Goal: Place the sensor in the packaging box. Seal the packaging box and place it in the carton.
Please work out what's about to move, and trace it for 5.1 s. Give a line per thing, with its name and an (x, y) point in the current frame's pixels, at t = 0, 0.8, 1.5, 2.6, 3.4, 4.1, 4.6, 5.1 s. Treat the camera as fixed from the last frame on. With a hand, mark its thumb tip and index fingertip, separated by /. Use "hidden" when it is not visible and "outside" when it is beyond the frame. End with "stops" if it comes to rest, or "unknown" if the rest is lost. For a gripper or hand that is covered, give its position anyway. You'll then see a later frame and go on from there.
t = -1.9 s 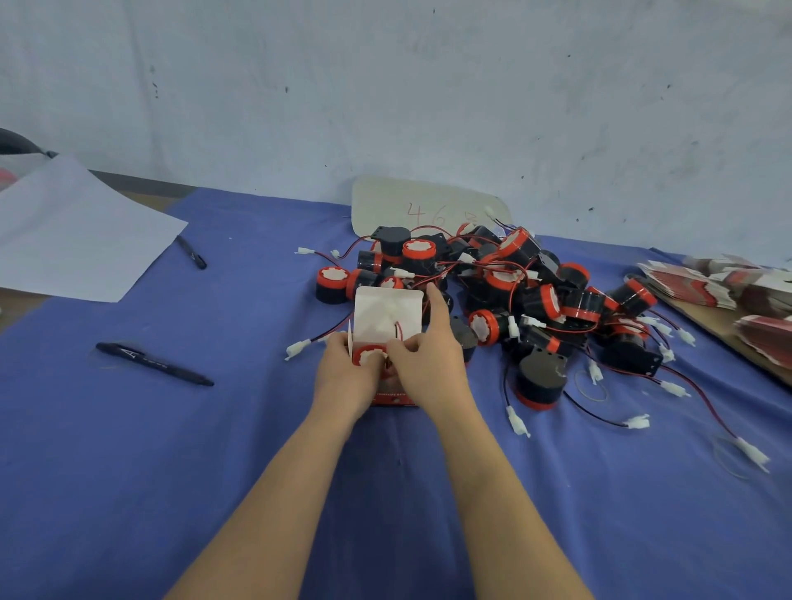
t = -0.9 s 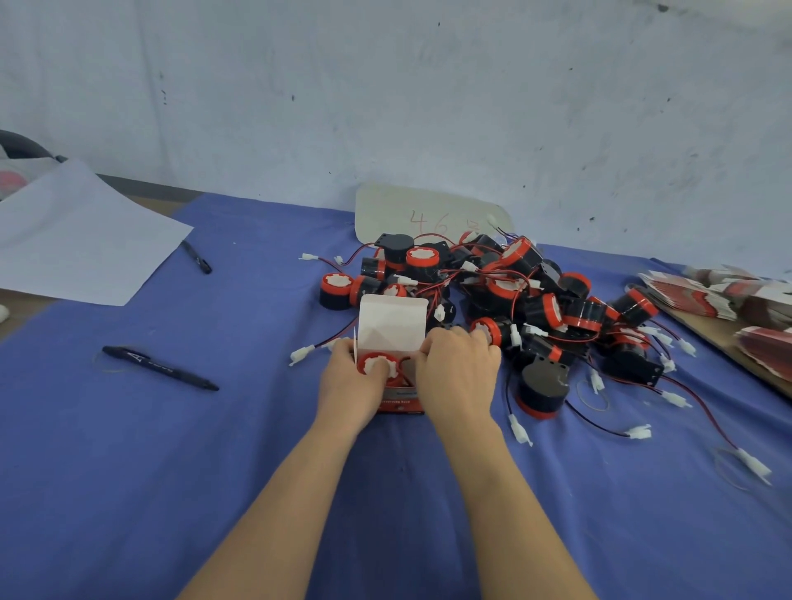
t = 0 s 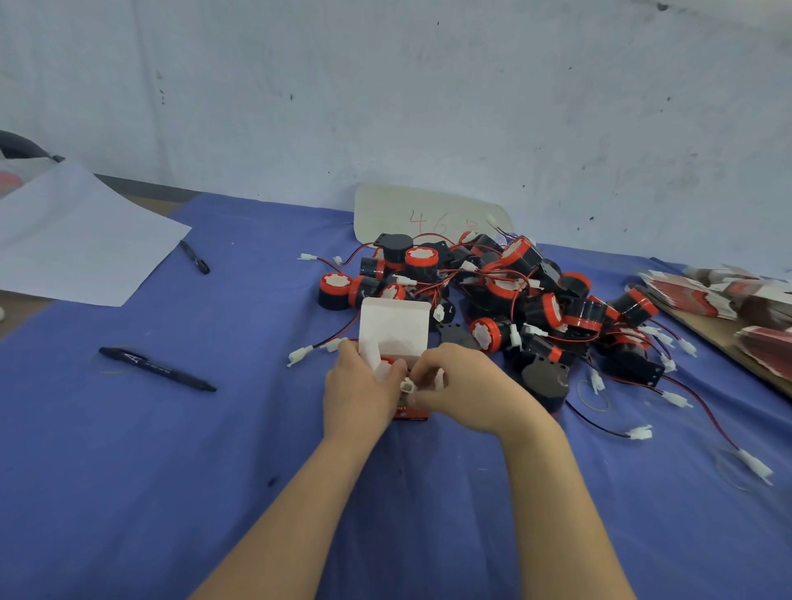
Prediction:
red packaging box: (398, 381) (402, 379) (402, 380) (407, 384) (423, 394) (411, 393) (413, 388) (408, 382)
left hand: (398, 359)/(369, 351) (385, 361)/(371, 356) (385, 360)/(371, 351) (378, 355)/(382, 343) (388, 351)/(413, 350) (381, 371)/(412, 373) (404, 375)/(419, 352) (390, 369)/(366, 337)
right hand: (404, 391)/(411, 385) (434, 347)/(438, 339) (429, 350)/(431, 360) (432, 361)/(435, 341) (431, 379)/(446, 335) (421, 399)/(407, 366) (425, 373)/(418, 353) (425, 372)/(434, 346)

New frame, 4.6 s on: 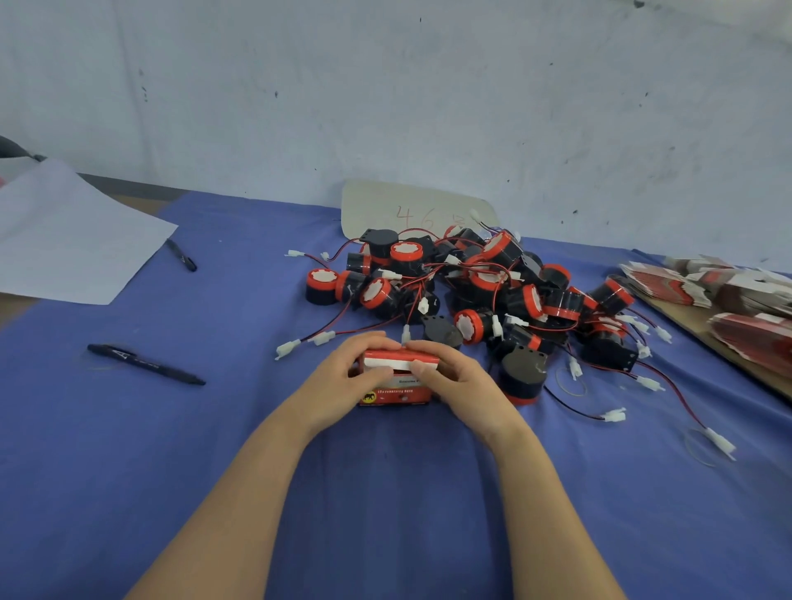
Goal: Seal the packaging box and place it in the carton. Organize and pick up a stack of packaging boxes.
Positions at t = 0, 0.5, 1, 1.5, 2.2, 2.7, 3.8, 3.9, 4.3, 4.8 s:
red packaging box: (397, 377) (393, 372) (569, 306) hidden hidden hidden hidden hidden hidden hidden
stack of flat red boxes: (754, 340) (754, 340) (754, 340) (754, 340) (754, 340) (776, 352) (711, 346) (687, 341) (582, 349) (584, 377)
left hand: (389, 364)/(402, 343) (375, 359)/(353, 330) (540, 291)/(529, 253) unknown
right hand: (409, 363)/(402, 343) (409, 362)/(419, 337) (591, 310)/(613, 273) unknown

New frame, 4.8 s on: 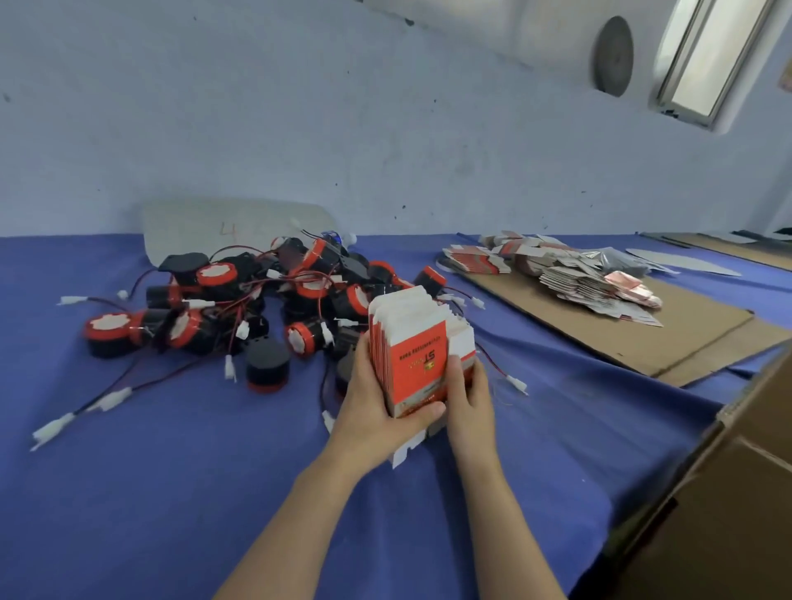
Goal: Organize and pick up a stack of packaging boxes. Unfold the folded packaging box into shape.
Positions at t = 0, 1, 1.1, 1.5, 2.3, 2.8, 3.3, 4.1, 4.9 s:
stack of flat red boxes: (417, 359) (420, 362) (420, 360) (419, 359) (434, 377) (347, 332) (481, 374) (478, 392) (478, 392)
red packaging box: hidden hidden hidden hidden hidden hidden hidden (476, 299) (163, 331)
left hand: (445, 406)/(391, 322) (443, 401)/(386, 345) (445, 400)/(385, 340) (441, 398)/(383, 343) (433, 422)/(407, 346) (344, 341)/(341, 327) (473, 357)/(471, 366) (446, 311)/(405, 276) (209, 345)/(125, 322)
right hand: (451, 357)/(443, 356) (462, 380)/(458, 396) (449, 393)/(454, 412) (451, 387)/(453, 404) (469, 295)/(478, 312) (468, 389)/(460, 395) (566, 327)/(519, 358) (524, 317)/(529, 294) (239, 341)/(230, 320)

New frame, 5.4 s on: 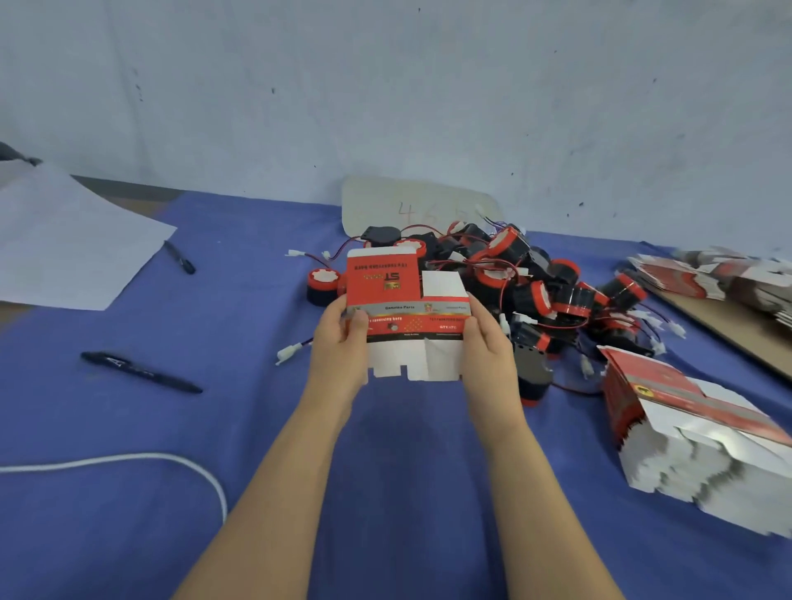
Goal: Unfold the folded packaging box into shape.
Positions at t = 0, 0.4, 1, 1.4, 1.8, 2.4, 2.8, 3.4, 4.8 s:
red packaging box: (406, 315) (413, 327) (392, 317) (392, 317) (381, 311) (411, 301) (407, 316) (407, 330) (399, 355)
left hand: (358, 307)/(365, 288) (379, 308)/(371, 298) (402, 352)/(411, 312) (400, 339)/(415, 323) (422, 344)/(423, 326) (435, 348)/(379, 280) (456, 342)/(385, 256) (371, 303)/(389, 283) (387, 345)/(375, 303)
right hand: (468, 318)/(456, 289) (470, 330)/(468, 306) (430, 333)/(429, 312) (398, 369)/(433, 305) (420, 350)/(417, 315) (424, 355)/(415, 356) (441, 355)/(415, 319) (438, 311)/(418, 314) (413, 344)/(417, 314)

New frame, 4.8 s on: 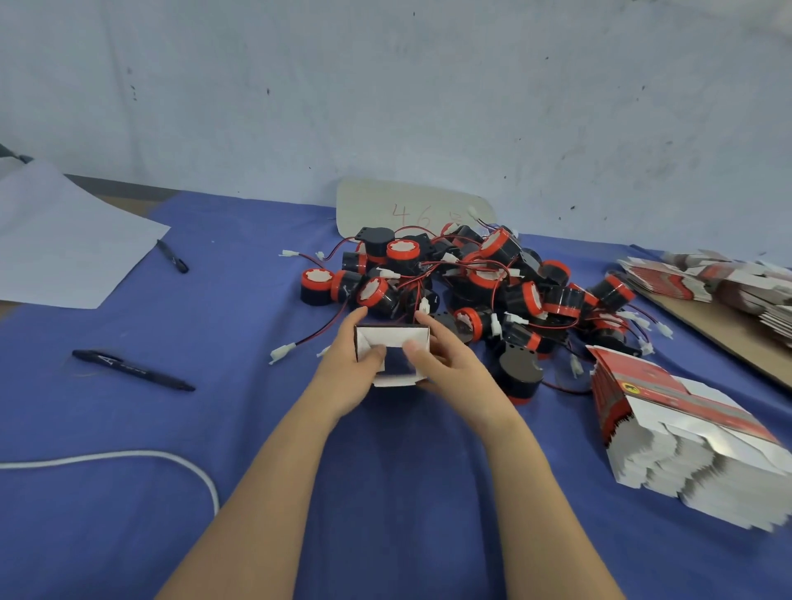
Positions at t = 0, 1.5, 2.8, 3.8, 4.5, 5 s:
red packaging box: (392, 354) (403, 321) (405, 336) (401, 341) (385, 346) (405, 320)
left hand: (380, 344)/(368, 302) (375, 329)/(380, 283) (386, 341)/(382, 288) (395, 338)/(402, 314) (364, 308)/(372, 318) (427, 338)/(398, 297)
right hand: (405, 342)/(410, 313) (424, 320)/(429, 287) (412, 342)/(427, 305) (414, 346)/(417, 316) (381, 359)/(375, 350) (374, 369)/(384, 312)

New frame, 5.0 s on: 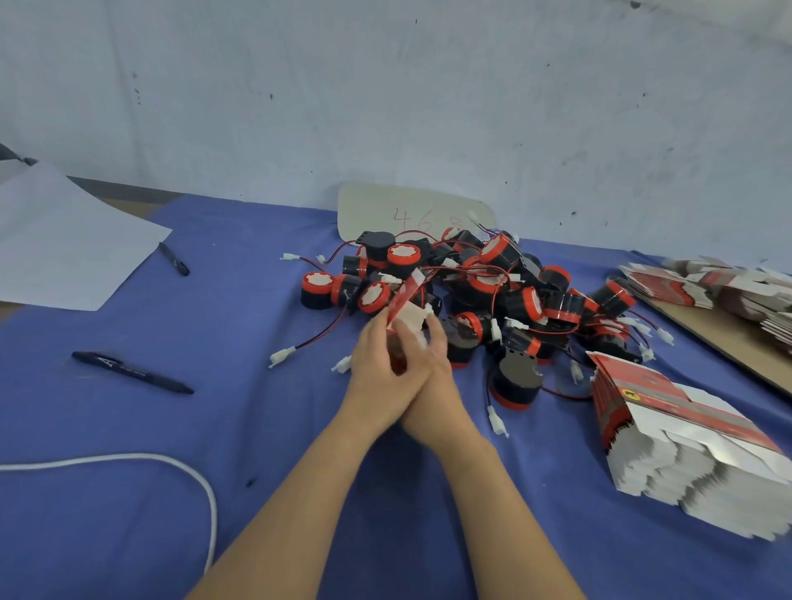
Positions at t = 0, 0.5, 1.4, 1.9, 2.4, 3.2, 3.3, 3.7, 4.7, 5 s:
red packaging box: (405, 324) (398, 349) (392, 366) (389, 365) (421, 332) (388, 336) (394, 340) (393, 339) (366, 319) (369, 307)
left hand: (427, 342)/(398, 301) (374, 298)/(380, 337) (349, 332)/(361, 311) (335, 322)/(334, 318) (380, 287)/(390, 287) (397, 311)/(403, 310) (403, 314)/(409, 311) (393, 308)/(406, 307) (334, 291)/(372, 284) (357, 296)/(360, 297)
right hand: (373, 373)/(384, 316) (402, 347)/(402, 348) (445, 357)/(435, 341) (421, 358)/(418, 376) (442, 349)/(462, 326) (429, 321)/(415, 308) (428, 327)/(414, 333) (455, 311)/(418, 325) (458, 345)/(459, 317) (432, 340)/(452, 328)

